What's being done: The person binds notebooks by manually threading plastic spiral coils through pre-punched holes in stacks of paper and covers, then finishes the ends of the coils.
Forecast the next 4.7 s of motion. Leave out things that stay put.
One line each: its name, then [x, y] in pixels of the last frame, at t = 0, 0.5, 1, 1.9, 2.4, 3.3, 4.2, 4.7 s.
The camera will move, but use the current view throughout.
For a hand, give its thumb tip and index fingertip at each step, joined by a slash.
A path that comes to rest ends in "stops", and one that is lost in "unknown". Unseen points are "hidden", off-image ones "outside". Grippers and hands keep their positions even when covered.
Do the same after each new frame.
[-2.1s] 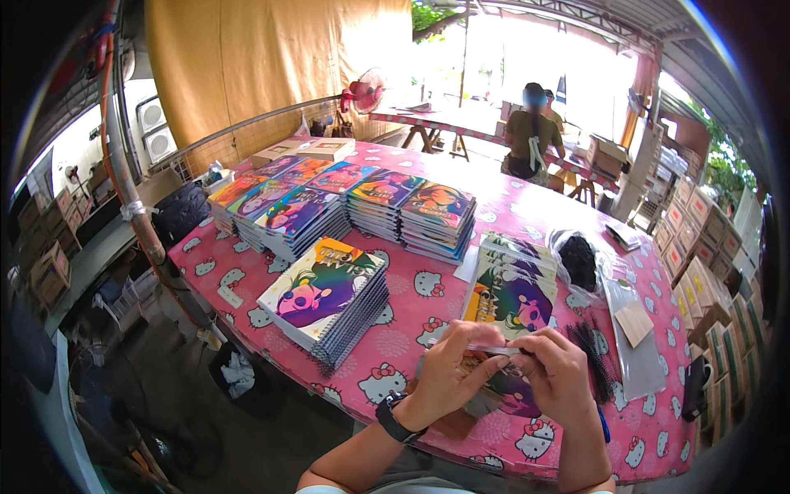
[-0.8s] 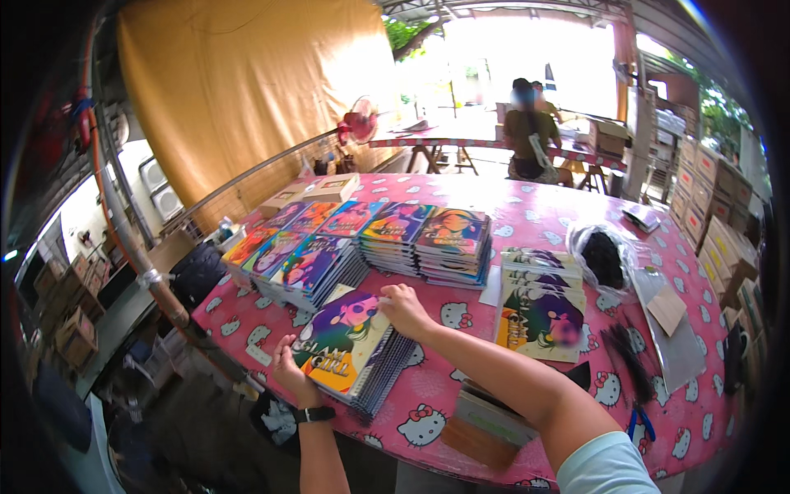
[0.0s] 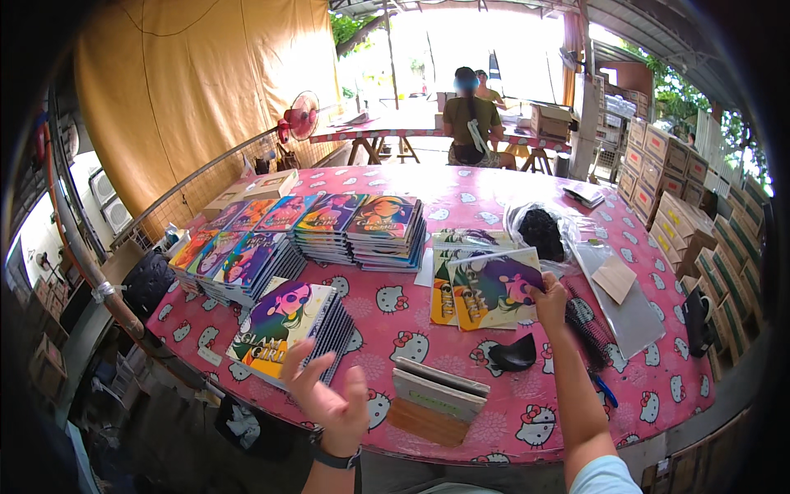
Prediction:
Glam Girl notebook: [496, 288] [460, 366] [468, 370] [442, 371] [441, 367] [436, 371] [426, 373] [426, 372]
black curved rubber pad: [513, 354] [513, 354] [513, 354] [513, 354] [513, 354] [513, 354] [511, 356] [521, 372]
black spiral coil: hidden hidden hidden [572, 320] [537, 389] [529, 391] [545, 408] [541, 408]
left hand: [351, 369]/[322, 349] [395, 348]/[391, 338] [388, 353]/[387, 343] [505, 392]/[494, 359] [488, 396]/[493, 382] [482, 400]/[485, 398] [502, 394]/[495, 388] [493, 391]/[482, 379]
right hand: [525, 291]/[535, 286] [500, 395]/[509, 379] [493, 411]/[496, 388] [560, 325]/[565, 318] [524, 395]/[515, 375] [516, 398]/[505, 386] [507, 371]/[520, 347] [539, 377]/[508, 375]

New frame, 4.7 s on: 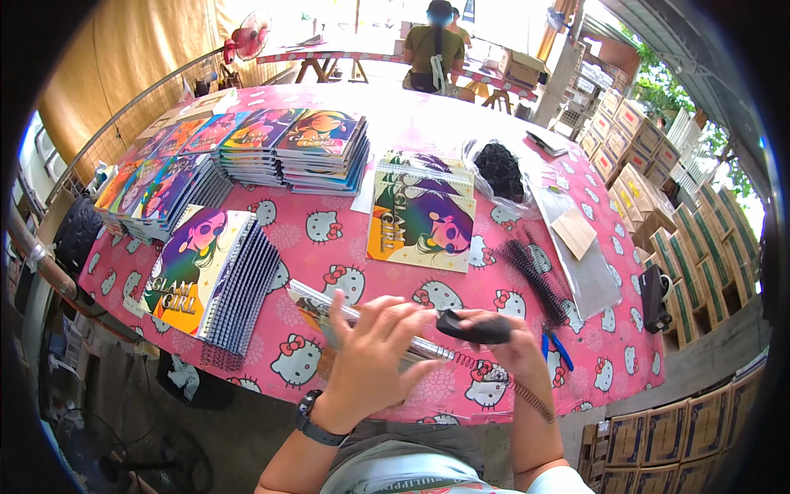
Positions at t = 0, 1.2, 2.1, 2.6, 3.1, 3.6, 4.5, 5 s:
Glam Girl notebook: [358, 327] [370, 325] [387, 319] [390, 320] [392, 317] [428, 343] [408, 339] [115, 253]
black curved rubber pad: [475, 327] [416, 309] [390, 292] [368, 284] [401, 272] [429, 294] stops
black spiral coil: [500, 375] [464, 357] [429, 338] [408, 320] [399, 315] [441, 340] [407, 339] [100, 211]
left hand: [441, 349]/[428, 334] [398, 339]/[374, 280] [361, 313]/[304, 269] [363, 313]/[306, 268] [342, 304]/[314, 271] [421, 334]/[424, 316] [421, 333]/[417, 311] [31, 224]/[41, 209]
right hand: [497, 336]/[457, 326] [446, 314]/[423, 308] [421, 296]/[400, 289] [386, 287]/[377, 276] [397, 298]/[398, 267] [433, 348]/[446, 322] [427, 343]/[432, 312] [482, 230]/[486, 222]

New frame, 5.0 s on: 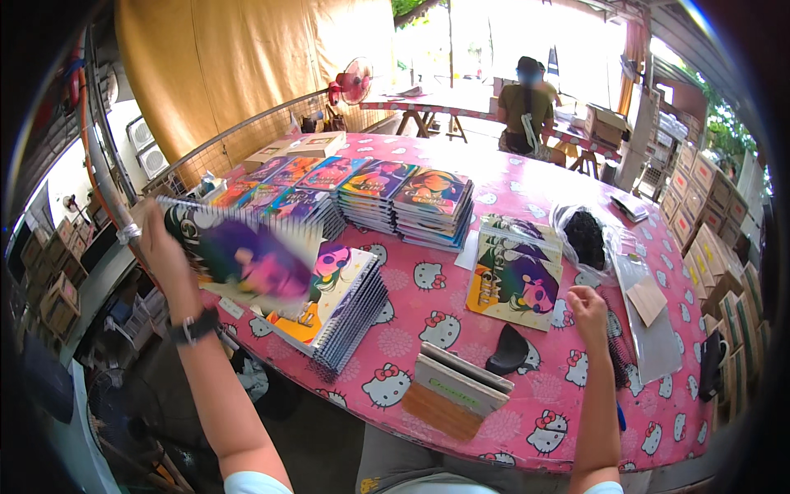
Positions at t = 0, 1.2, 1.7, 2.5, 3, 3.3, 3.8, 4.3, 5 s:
Glam Girl notebook: [244, 253] [326, 281] stops
Glam Girl notebook: [513, 285] [497, 351] [470, 351] [467, 368] [464, 362] [466, 359] [464, 362] [455, 358] [453, 357]
black curved rubber pad: [507, 351] [507, 351] [507, 351] [507, 351] [507, 351] [507, 351] [507, 351] [507, 351] [544, 384]
black spiral coil: [241, 215] [356, 297] stops
black spiral coil: hidden hidden hidden [610, 337] [614, 338] [563, 397] [568, 397] [548, 412] [555, 411]
left hand: [167, 200]/[179, 192] [435, 335]/[435, 315] [415, 333]/[414, 316] [411, 322]/[419, 312] [523, 399]/[515, 360] [530, 395]/[528, 369] [512, 392]/[520, 384] [516, 399]/[521, 389] [524, 391]/[523, 384]
right hand: [572, 296]/[577, 289] [525, 393]/[545, 372] [520, 405]/[529, 390] [611, 337]/[615, 336] [596, 355]/[603, 335] [550, 396]/[547, 374] [533, 400]/[532, 387] [532, 384]/[531, 352] [562, 389]/[537, 373]

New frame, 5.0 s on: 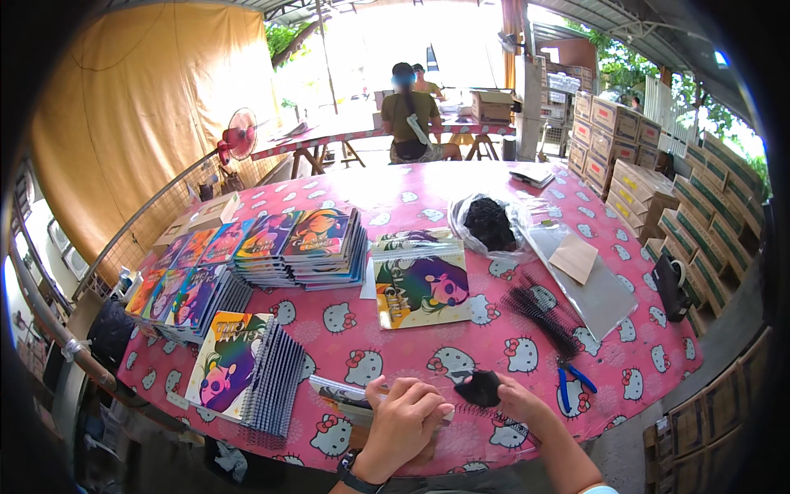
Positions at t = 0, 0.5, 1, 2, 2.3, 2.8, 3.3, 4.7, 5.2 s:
Glam Girl notebook: [364, 401] [370, 402] [381, 408] [393, 392] [392, 400] [401, 392] [400, 392] [402, 400] [405, 400]
black curved rubber pad: [478, 388] [468, 375] [454, 395] [413, 374] [407, 377] [421, 381] [421, 401] [398, 376] [379, 364]
black spiral coil: [494, 415] [486, 398] [477, 409] [461, 386] [463, 394] [435, 379] [431, 377] [449, 397] [430, 397]
left hand: [452, 407]/[448, 401] [438, 409]/[428, 389] [414, 416]/[399, 382] [383, 396]/[315, 368] [382, 397]/[327, 365] [391, 388]/[384, 360] [391, 388]/[386, 361] [356, 387]/[327, 365] [339, 386]/[332, 369]
right hand: [498, 387]/[469, 378] [494, 368]/[457, 376] [453, 388]/[440, 382] [433, 367]/[422, 366] [435, 374]/[418, 364] [440, 424]/[428, 374] [442, 433]/[428, 388] [408, 372]/[401, 372] [386, 382]/[376, 378]

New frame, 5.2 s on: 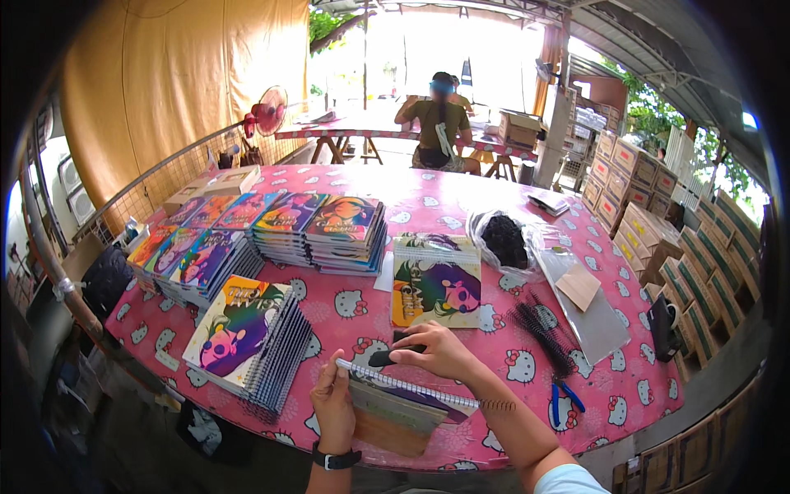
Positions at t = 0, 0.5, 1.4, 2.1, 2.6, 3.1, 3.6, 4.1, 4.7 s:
Glam Girl notebook: [407, 393] [410, 396] [432, 397] [233, 323] stops
Glam Girl notebook: [436, 290] [436, 290] [436, 290] [436, 290] [436, 290] [444, 291] [456, 289] [382, 333] [355, 343]
black curved rubber pad: [393, 352] [438, 360] [445, 364] stops
black spiral coil: [432, 393] [414, 388] [431, 366] [275, 330] [275, 343] [269, 337] stops
left hand: [346, 369]/[341, 351] [346, 369]/[348, 356] [426, 379]/[418, 355] [183, 346]/[170, 341] [184, 345]/[186, 331] [178, 396]/[153, 379] [352, 362]/[313, 330] [328, 352]/[318, 335] [311, 355]/[300, 338]
right hand: [399, 370]/[386, 365] [430, 377]/[435, 350] [441, 375]/[443, 363] [283, 272]/[282, 269] [277, 284]/[282, 276] [476, 297]/[487, 290] [498, 302]/[508, 297] [463, 344]/[461, 342] [455, 313]/[465, 295]

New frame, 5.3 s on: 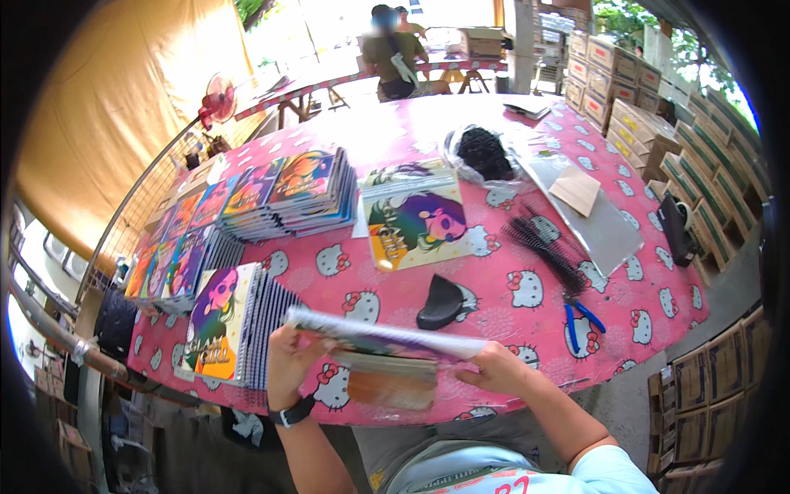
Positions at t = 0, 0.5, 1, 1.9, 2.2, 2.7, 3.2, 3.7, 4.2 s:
Glam Girl notebook: [385, 338] [367, 351] [346, 351] [345, 348] [346, 348] [343, 352] [342, 347] [356, 352] [357, 351]
black curved rubber pad: [439, 303] [439, 303] [439, 303] [439, 303] [439, 303] [437, 303] [511, 328] [462, 340] [445, 315]
black spiral coil: hidden [542, 238] [477, 335] [486, 335] [482, 350] [484, 361] [492, 373] [501, 366] [490, 358]
left hand: [328, 342]/[322, 324] [283, 321]/[289, 304] [442, 350]/[424, 337] [427, 358]/[421, 352] [429, 355]/[423, 348] [438, 354]/[431, 342] [435, 353]/[431, 346] [423, 357]/[408, 346] [421, 354]/[405, 338]
right hand: [454, 374]/[446, 356] [537, 237]/[543, 233] [468, 350]/[452, 318] [460, 349]/[447, 338] [460, 359]/[446, 347] [438, 333]/[431, 294] [558, 301]/[493, 324] [485, 332]/[450, 341] [449, 329]/[442, 315]

